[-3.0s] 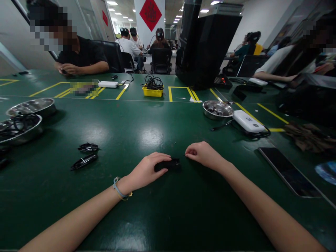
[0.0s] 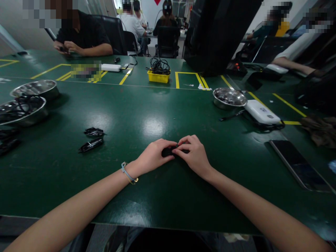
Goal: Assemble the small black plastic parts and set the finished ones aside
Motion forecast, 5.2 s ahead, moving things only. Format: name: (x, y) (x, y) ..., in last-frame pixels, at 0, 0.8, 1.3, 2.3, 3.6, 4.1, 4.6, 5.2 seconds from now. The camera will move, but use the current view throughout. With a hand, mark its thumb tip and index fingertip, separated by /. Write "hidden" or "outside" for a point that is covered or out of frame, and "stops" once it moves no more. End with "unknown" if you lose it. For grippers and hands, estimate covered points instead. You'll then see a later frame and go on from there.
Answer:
black plastic clip assembly: (171, 150) (176, 151) (177, 150) (178, 150) stops
right hand: (174, 150)/(175, 152) (177, 152)/(179, 153) (196, 146)/(199, 144) (182, 151)/(181, 152) (179, 153)/(178, 154) (174, 114)/(174, 111) (170, 108)/(170, 110) (183, 147)/(182, 149)

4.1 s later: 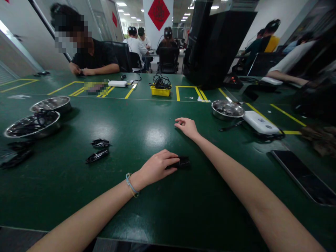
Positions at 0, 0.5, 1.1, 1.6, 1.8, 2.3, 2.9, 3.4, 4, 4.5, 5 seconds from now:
black plastic clip assembly: (181, 162) (181, 163) (181, 162) (183, 163) (182, 163) (183, 162) (183, 162) (181, 163) (182, 163) (182, 162) (211, 159)
left hand: (176, 169)/(181, 161) (176, 170)/(182, 162) (176, 171)/(181, 163) (177, 172)/(182, 164) (177, 171)/(181, 164) (177, 172)/(182, 165) (177, 171)/(182, 164) (176, 171)/(182, 164) (178, 170)/(182, 163) (177, 169)/(182, 162) (205, 166)/(209, 160)
right hand: (176, 125)/(175, 122) (171, 120)/(171, 121) (185, 158)/(184, 160) (186, 166)/(184, 168) (187, 167)/(186, 168) (190, 166)/(189, 169) (186, 166)/(185, 169) (186, 167)/(186, 169) (186, 166)/(183, 168) (188, 169)/(182, 166) (213, 163)/(210, 163)

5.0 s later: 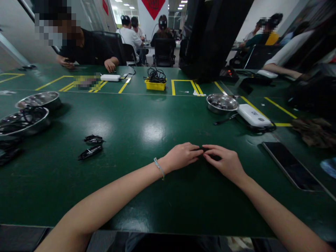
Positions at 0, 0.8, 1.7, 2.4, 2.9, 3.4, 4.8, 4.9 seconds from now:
black plastic clip assembly: (204, 152) (239, 150) (243, 141) stops
black plastic clip assembly: (94, 140) (94, 140) (125, 140) (172, 146) (169, 144) (171, 146) stops
left hand: (199, 159)/(203, 153) (222, 155)/(224, 140) (132, 147)/(129, 136) (166, 152)/(170, 142) (167, 147)/(170, 139) (168, 151)/(169, 142) (165, 152)/(168, 139) (166, 154)/(170, 141)
right hand: (207, 156)/(204, 156) (237, 153)/(240, 149) (208, 147)/(208, 135) (177, 151)/(176, 149) (176, 152)/(174, 145) (176, 155)/(172, 149) (193, 155)/(192, 157) (194, 156)/(193, 158)

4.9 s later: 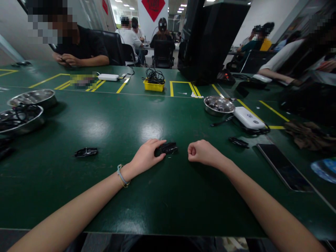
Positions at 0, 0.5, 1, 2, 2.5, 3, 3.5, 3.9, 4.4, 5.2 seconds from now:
black plastic clip assembly: (166, 148) (168, 153) (168, 151) (172, 152) stops
left hand: (164, 154)/(168, 142) (169, 158)/(172, 148) (168, 157)/(173, 147) (168, 157)/(176, 149) (167, 156)/(173, 149) stops
right hand: (191, 157)/(190, 159) (176, 149)/(175, 150) (174, 151)/(172, 152) (173, 152)/(171, 153) (186, 161)/(184, 162) (188, 164)/(187, 167) (180, 150)/(179, 150) (175, 151)/(174, 151) (173, 152)/(171, 152) (173, 154)/(172, 154)

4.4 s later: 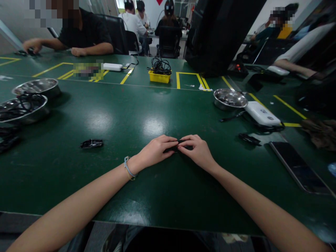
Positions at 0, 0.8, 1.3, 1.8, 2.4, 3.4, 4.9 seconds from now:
black plastic clip assembly: (177, 146) (178, 145) (176, 144) (178, 145) (179, 144) (178, 144) (208, 148)
left hand: (174, 151)/(180, 145) (173, 150)/(178, 144) (172, 150)/(178, 144) (173, 151)/(179, 145) (174, 150)/(179, 145) (173, 150)/(179, 143) (200, 153)/(208, 149)
right hand: (180, 147)/(178, 147) (180, 149)/(178, 149) (180, 156)/(180, 159) (187, 142)/(186, 144) (183, 145)/(181, 146) (182, 149)/(179, 145) (212, 154)/(207, 151)

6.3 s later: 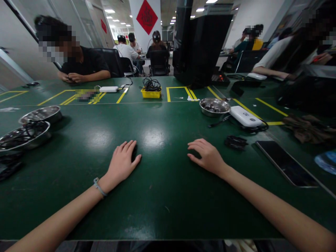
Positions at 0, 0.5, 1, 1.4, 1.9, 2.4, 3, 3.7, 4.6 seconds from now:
black plastic clip assembly: (129, 153) (174, 150) (171, 148) (171, 148) (168, 147) (171, 155) (167, 165) (168, 166) (173, 167)
left hand: (140, 155)/(136, 142) (168, 156)/(171, 140) (168, 150)/(168, 139) (169, 152)/(171, 142) (168, 152)/(172, 141) (168, 160)/(169, 151) (170, 174)/(174, 162) (170, 172)/(177, 158) (171, 172)/(176, 165)
right hand: (190, 155)/(188, 150) (174, 154)/(173, 149) (175, 157)/(173, 145) (176, 156)/(172, 147) (181, 154)/(179, 149) (193, 164)/(191, 166) (176, 165)/(175, 166) (174, 167)/(174, 169) (169, 148)/(170, 148)

